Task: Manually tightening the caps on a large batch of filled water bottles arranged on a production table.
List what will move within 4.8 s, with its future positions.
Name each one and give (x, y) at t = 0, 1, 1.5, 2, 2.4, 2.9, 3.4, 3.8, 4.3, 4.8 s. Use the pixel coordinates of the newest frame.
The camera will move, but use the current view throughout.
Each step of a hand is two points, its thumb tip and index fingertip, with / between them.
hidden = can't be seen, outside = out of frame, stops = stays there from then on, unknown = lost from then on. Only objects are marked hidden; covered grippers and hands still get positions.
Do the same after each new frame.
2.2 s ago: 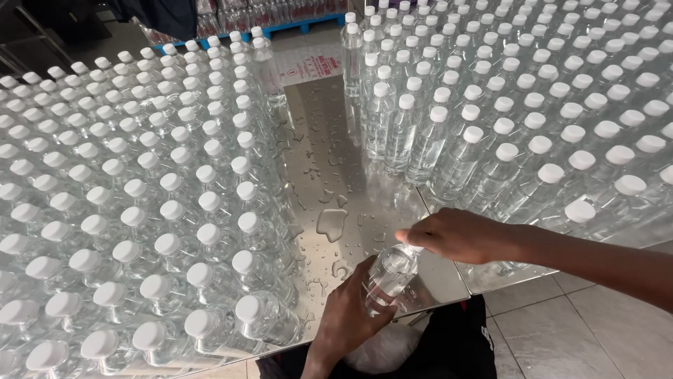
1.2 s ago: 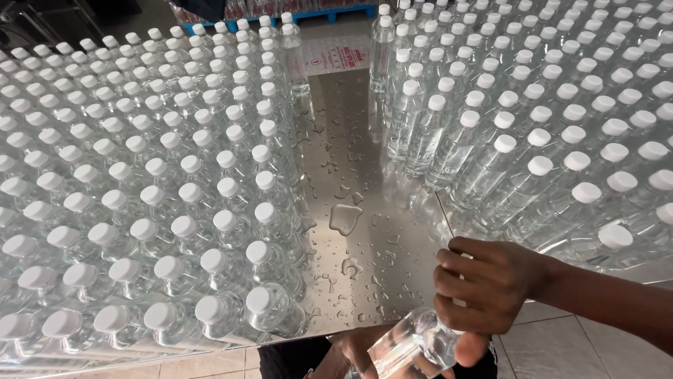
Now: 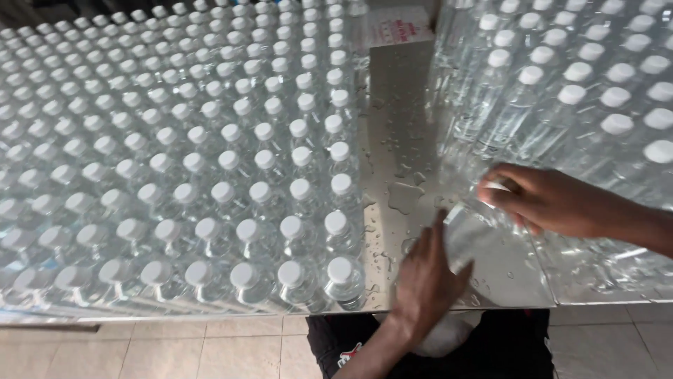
clear water bottle with white cap: (471, 226) (372, 49) (365, 42) stops
clear water bottle with white cap: (458, 22) (458, 22) (458, 22) (455, 21) (441, 35) (426, 164) (461, 266) (439, 245) (439, 247) (440, 253)
left hand: (472, 262)/(444, 206) (413, 284)/(415, 287) (415, 278)/(419, 285) (421, 282)/(421, 283) (425, 279)/(422, 273) (444, 275)/(414, 237) (484, 264)/(477, 251) (450, 233)/(453, 234) (452, 238)/(453, 235) (468, 255)/(456, 240)
right hand: (486, 193)/(483, 201) (360, 21)/(370, 15) (355, 6)/outside outside (422, 26)/(431, 7) (424, 119)/(420, 111) (460, 200)/(447, 175) (503, 252)/(490, 254) (499, 255)/(486, 258) (498, 255)/(490, 238)

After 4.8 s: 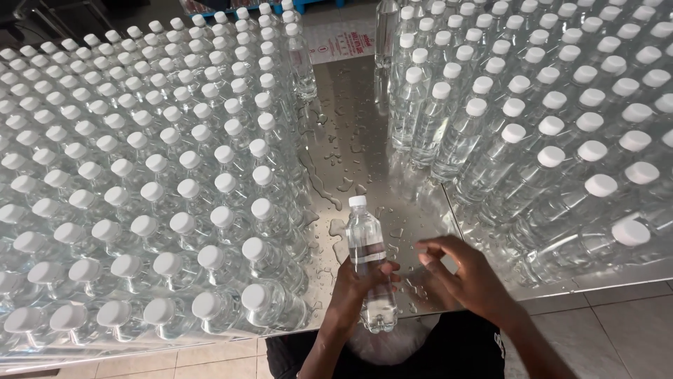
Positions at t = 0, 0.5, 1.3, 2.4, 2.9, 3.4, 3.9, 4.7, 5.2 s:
clear water bottle with white cap: (370, 266) (389, 285) (407, 274) (398, 301) (396, 304) (424, 343) (429, 279) (359, 180) (319, 84)
left hand: (390, 267)/(388, 252) (409, 320)/(395, 271) (403, 298)/(393, 257) (406, 338)/(401, 292) (407, 346)/(415, 293) (398, 366)/(453, 336) (425, 320)/(415, 279) (391, 265)/(343, 227) (359, 289)/(346, 270)
right hand: (425, 263)/(417, 247) (429, 260)/(407, 239) (427, 229)/(476, 262) (439, 282)/(427, 253) (428, 273)/(440, 258) (449, 332)/(450, 301) (446, 227)/(477, 239) (343, 150)/(356, 139) (305, 63)/(316, 57)

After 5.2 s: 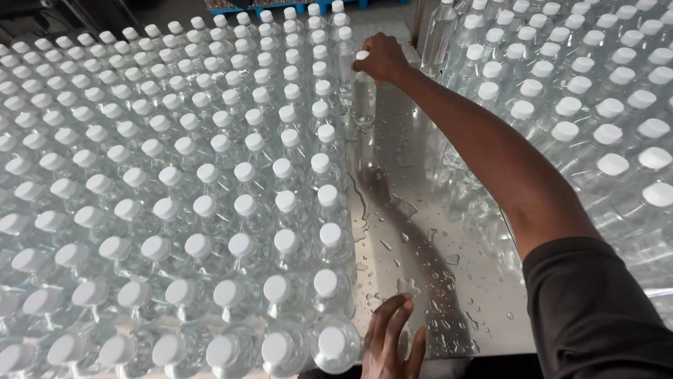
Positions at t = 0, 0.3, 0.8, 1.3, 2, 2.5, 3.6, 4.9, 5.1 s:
clear water bottle with white cap: (364, 93) (351, 83) stops
clear water bottle with white cap: hidden hidden hidden (462, 126) (459, 306) (425, 309) (435, 319) outside outside
left hand: (422, 327)/(411, 307) (426, 327)/(415, 305) (431, 337)/(422, 311) outside/(479, 361) (499, 375)/(456, 284) (440, 309)/(450, 299) (475, 358)/(456, 314) outside outside
right hand: (349, 69)/(361, 63) (338, 56)/(351, 50) (359, 54)/(374, 36) (458, 100)/(476, 84) (472, 264)/(452, 237) (482, 276)/(467, 247) (508, 315)/(495, 284) (541, 376)/(524, 344) (539, 374)/(551, 368)

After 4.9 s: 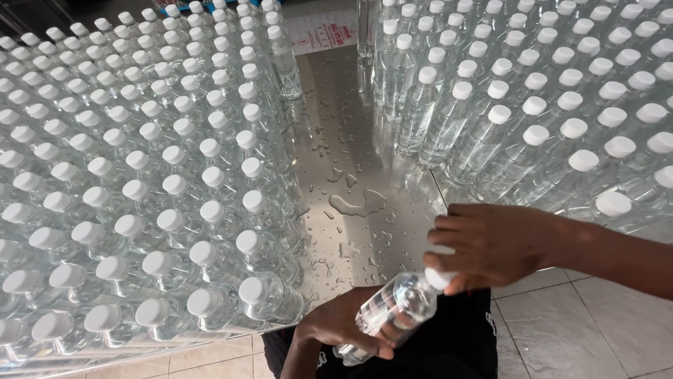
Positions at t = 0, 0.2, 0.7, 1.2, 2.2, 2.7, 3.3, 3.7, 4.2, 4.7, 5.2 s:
clear water bottle with white cap: (394, 313) (399, 313) (402, 327) (428, 354) (409, 254) (364, 211) (303, 101) (289, 83) stops
clear water bottle with white cap: (397, 80) (397, 80) (397, 80) (397, 80) (397, 80) (397, 80) hidden hidden hidden (400, 80) (363, 164)
left hand: (389, 358)/(412, 308) (399, 354)/(415, 302) (379, 367)/(412, 344) (389, 377)/(442, 358) (384, 283)/(388, 245) (380, 234)/(338, 203) (363, 269)/(348, 245) (359, 264)/(350, 250) (354, 266)/(353, 259) (359, 273)/(359, 263) (373, 267)/(336, 229)
right hand: (448, 289)/(435, 265) (440, 283)/(456, 282) (446, 328)/(430, 281) (471, 369)/(472, 332) (439, 210)/(450, 215) (370, 180)/(374, 172) (286, 71)/(295, 61) (274, 53)/(283, 43) (296, 34)/(308, 14) (390, 48)/(412, 43) (366, 134)/(367, 123)

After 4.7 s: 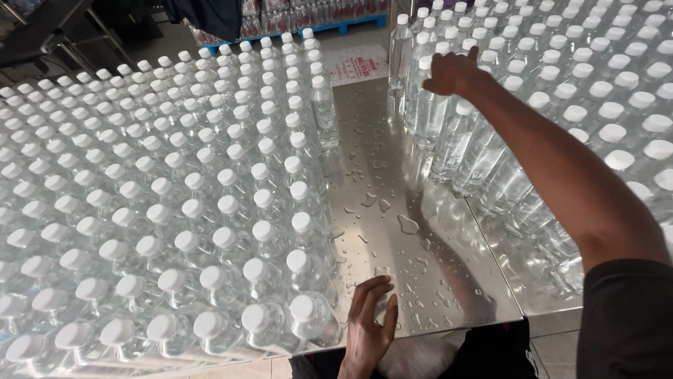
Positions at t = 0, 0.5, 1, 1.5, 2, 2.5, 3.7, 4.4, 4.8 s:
clear water bottle with white cap: (428, 112) (399, 193) (417, 287) (408, 285) (409, 284) (418, 298) (442, 356) (441, 338) outside
left hand: (393, 297)/(393, 288) (412, 291)/(377, 252) (422, 279)/(428, 267) (417, 275)/(416, 264) (424, 280)/(418, 263) (447, 328)/(425, 275) outside/(463, 336) (453, 376)/(472, 316) outside
right hand: (421, 83)/(441, 79) (403, 163)/(403, 153) (409, 217)/(403, 208) (469, 264)/(455, 262) (455, 257)/(444, 260) (468, 262)/(449, 230) (496, 357)/(502, 327) (482, 305)/(482, 293) outside/(524, 342)

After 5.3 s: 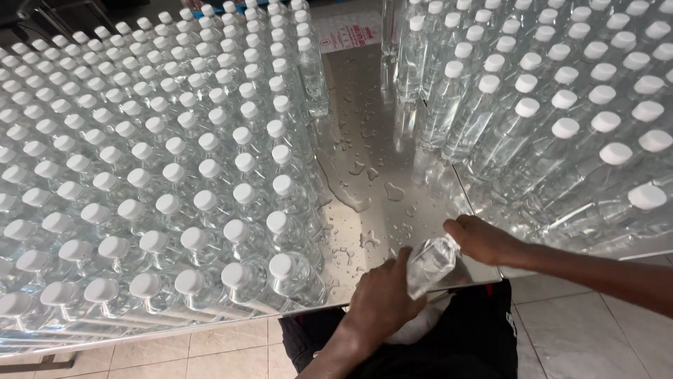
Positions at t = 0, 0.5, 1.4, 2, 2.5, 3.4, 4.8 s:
clear water bottle with white cap: (429, 265) (385, 208) (321, 97) stops
clear water bottle with white cap: (442, 108) (442, 108) (442, 108) (442, 108) (435, 116) (406, 265) (425, 300)
left hand: (415, 296)/(411, 253) (406, 232)/(360, 189) (403, 294)/(389, 263) (408, 301)/(397, 268) (441, 320)/(431, 282) (413, 256)/(423, 255) (437, 339)/(425, 284)
right hand: (448, 228)/(466, 243) (389, 180)/(390, 177) (306, 69)/(314, 59) (356, 67)/(369, 57) (423, 92)/(437, 74) (418, 203)/(412, 188) (458, 276)/(447, 251)

